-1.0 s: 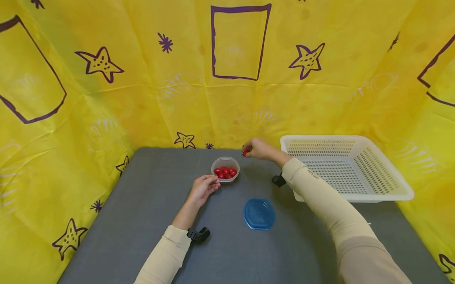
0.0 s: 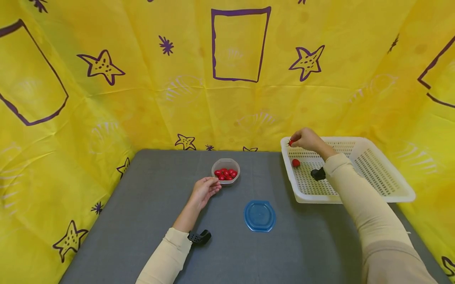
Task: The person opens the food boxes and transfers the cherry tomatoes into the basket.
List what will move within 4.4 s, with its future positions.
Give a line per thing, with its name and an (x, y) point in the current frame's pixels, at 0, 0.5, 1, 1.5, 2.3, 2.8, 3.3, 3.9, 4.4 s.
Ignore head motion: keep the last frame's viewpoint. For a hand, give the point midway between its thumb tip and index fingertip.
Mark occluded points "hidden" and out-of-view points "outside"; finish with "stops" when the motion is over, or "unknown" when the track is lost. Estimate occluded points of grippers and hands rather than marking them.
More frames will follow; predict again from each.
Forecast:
red cherry tomato: (290, 144) (299, 149) (303, 155) (305, 164) stops
right hand: (289, 144) (299, 149) (304, 157) (305, 165) (302, 147) (287, 138) (261, 141) (238, 151) (224, 160)

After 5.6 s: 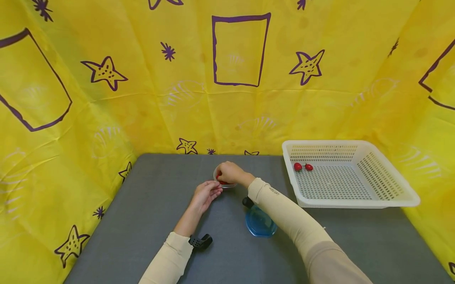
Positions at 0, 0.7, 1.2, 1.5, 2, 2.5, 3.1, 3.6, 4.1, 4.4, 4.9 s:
red cherry tomato: (219, 174) (223, 168) (226, 165) (226, 163) (230, 160) (238, 154) (259, 144) (284, 139) (306, 144) (314, 151) (317, 161)
right hand: (214, 179) (217, 173) (222, 170) (222, 167) (226, 164) (235, 158) (257, 146) (283, 141) (305, 148) (313, 154) (317, 163)

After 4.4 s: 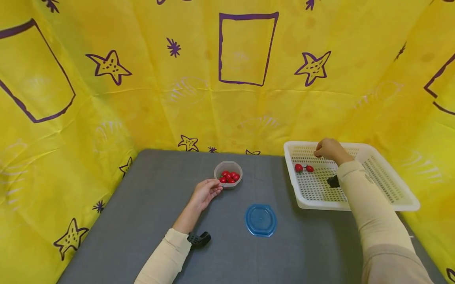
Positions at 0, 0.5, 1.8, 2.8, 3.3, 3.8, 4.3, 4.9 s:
red cherry tomato: (316, 152) (320, 163) (325, 169) stops
right hand: (315, 155) (319, 165) (309, 153) (262, 151) (243, 159) (229, 167) (224, 174) (224, 176)

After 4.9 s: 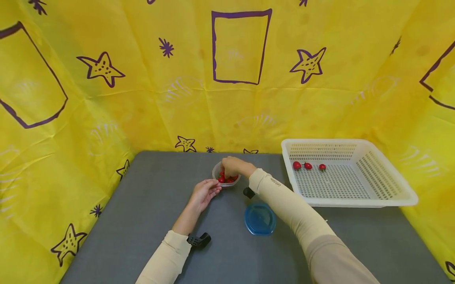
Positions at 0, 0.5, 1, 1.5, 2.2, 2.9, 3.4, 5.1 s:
red cherry tomato: hidden (224, 173) (224, 172) (228, 161) (244, 150) (272, 141) (298, 145) hidden
right hand: (222, 176) (221, 178) (219, 177) (223, 168) (240, 154) (269, 142) (296, 147) unknown

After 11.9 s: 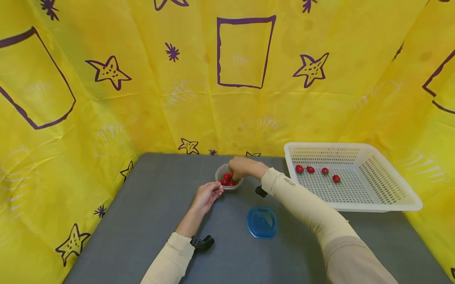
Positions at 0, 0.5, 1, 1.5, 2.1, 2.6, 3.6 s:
red cherry tomato: (233, 173) (236, 166) (244, 155) (260, 147) (283, 144) (299, 144) (317, 151)
right hand: (234, 179) (233, 171) (241, 160) (257, 151) (280, 148) (296, 147) (314, 154)

